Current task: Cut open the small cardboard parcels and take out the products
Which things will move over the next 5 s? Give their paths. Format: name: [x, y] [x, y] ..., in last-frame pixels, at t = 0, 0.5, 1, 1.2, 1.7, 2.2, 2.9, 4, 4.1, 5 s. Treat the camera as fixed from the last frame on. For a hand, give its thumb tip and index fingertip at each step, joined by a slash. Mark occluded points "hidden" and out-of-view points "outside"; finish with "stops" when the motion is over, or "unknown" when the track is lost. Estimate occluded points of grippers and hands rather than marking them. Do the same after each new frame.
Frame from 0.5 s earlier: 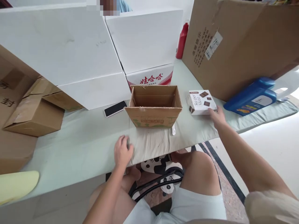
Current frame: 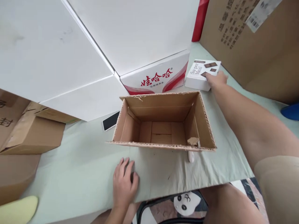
open cardboard box with green print: [161, 121] [161, 121] [168, 124] [165, 125] outside [250, 80] [201, 56] stops
small taped cardboard parcel: [35, 136] [35, 136] [35, 136] [35, 136] [35, 136] [35, 136] [35, 136] [35, 136] [35, 136] [134, 159]
left hand: [133, 173]/[134, 162] [133, 172]/[135, 162] [134, 174]/[136, 162] [134, 174]/[136, 163] [134, 174]/[136, 163] [134, 173]/[136, 163] [133, 174]/[135, 163] [120, 180]/[123, 183] [121, 183]/[121, 186] [58, 192]/[70, 173]
right hand: [208, 73]/[218, 75] [209, 69]/[207, 69] [222, 141]/[214, 134] [215, 158]/[205, 145] outside [281, 106]/[287, 107] [209, 61]/[199, 72] [34, 156]/[24, 151] [27, 160]/[18, 154] [152, 169]/[144, 158]

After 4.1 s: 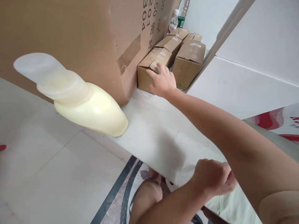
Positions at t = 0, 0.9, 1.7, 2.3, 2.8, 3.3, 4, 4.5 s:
small taped cardboard parcel: [151, 70] [256, 172] outside outside outside outside outside outside
left hand: [229, 179]/[224, 181] [215, 147]/[204, 132] outside/[293, 178] outside outside/[295, 184] outside/[296, 185] outside/[282, 184] outside/[291, 212]
right hand: [148, 82]/[147, 71] outside outside outside outside outside unknown

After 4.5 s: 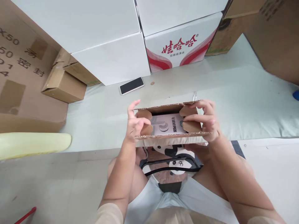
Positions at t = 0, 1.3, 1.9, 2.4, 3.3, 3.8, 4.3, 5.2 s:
small taped cardboard parcel: [169, 121] [173, 119] [170, 118] [200, 82] [204, 78] stops
white and teal product box: [167, 124] [168, 116] [161, 114] [146, 98] [160, 173] [130, 65] hidden [217, 37]
left hand: [140, 122]/[147, 126] [165, 121]/[163, 126] [167, 120]/[154, 107] [140, 116]/[120, 86] [141, 184]/[160, 157] [127, 67]/[135, 72] [136, 112]/[138, 109] [148, 120]/[149, 115]
right hand: [211, 122]/[184, 122] [182, 140]/[193, 107] [182, 140]/[191, 104] [195, 106]/[223, 82] [177, 178]/[160, 162] [130, 71]/[134, 69] unknown

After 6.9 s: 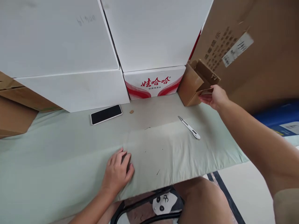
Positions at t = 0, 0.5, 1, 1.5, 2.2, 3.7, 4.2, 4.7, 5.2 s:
small taped cardboard parcel: [197, 83] [190, 77] stops
white utility knife: [190, 128] [190, 128] [190, 128] [190, 128] [190, 128] [170, 150] [183, 137] [189, 137] [184, 141]
small taped cardboard parcel: [14, 115] [14, 115] [14, 115] [1, 115] [14, 153] [140, 150] stops
left hand: [129, 163]/[131, 156] [132, 164]/[133, 157] [74, 154]/[73, 145] outside [2, 180]/outside [100, 172]/[102, 162] [105, 169]/[104, 161] [105, 168]/[104, 158] [104, 170]/[102, 159]
right hand: [210, 88]/[206, 89] [173, 119]/[171, 120] [133, 183]/[130, 171] [134, 180]/[132, 172] [133, 180]/[132, 173] [149, 162]/[151, 155] [173, 138]/[171, 144] [176, 139]/[176, 145] [174, 141]/[174, 146]

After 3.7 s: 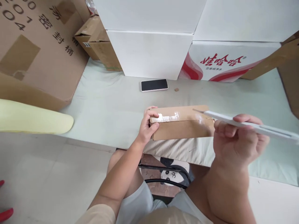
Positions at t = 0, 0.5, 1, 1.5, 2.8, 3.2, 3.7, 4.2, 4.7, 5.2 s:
white utility knife: [248, 126] [255, 123] [262, 126] [248, 128] [244, 124] [264, 134] [262, 133] [255, 131] [242, 127] [257, 136]
small taped cardboard parcel: [181, 123] [180, 123] [178, 122] [177, 122] [172, 119] [174, 120] [174, 120] [171, 118] [172, 118] [176, 120]
left hand: [157, 124]/[157, 117] [158, 124]/[158, 117] [158, 123]/[157, 115] [158, 123]/[156, 115] [160, 122]/[150, 112] [162, 127]/[153, 120] stops
right hand: [242, 123]/[231, 122] [257, 116]/[241, 123] [254, 120]/[246, 126] [247, 122]/[237, 127] [241, 124]/[239, 120] [263, 129]/[250, 133] [259, 128]/[249, 132] [257, 127]/[244, 129] [244, 124]/[235, 124] [258, 132]/[254, 136]

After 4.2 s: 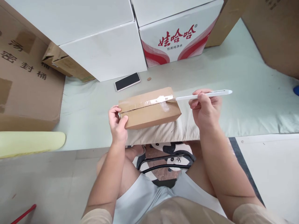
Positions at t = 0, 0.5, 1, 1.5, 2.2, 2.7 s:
white utility knife: [204, 95] [198, 95] [207, 99] [201, 103] [196, 95] [228, 98]
small taped cardboard parcel: [149, 108] [149, 108] [150, 109] [150, 109] [148, 111] [153, 116]
left hand: [127, 116]/[119, 112] [127, 117]/[119, 112] [128, 117]/[120, 113] [127, 118]/[121, 112] [122, 118]/[123, 116] [118, 144]/[128, 136]
right hand: [198, 91]/[194, 96] [194, 91]/[192, 95] [202, 95]/[201, 100] [191, 101]/[189, 104] [193, 98]/[193, 91] [202, 102]/[189, 103]

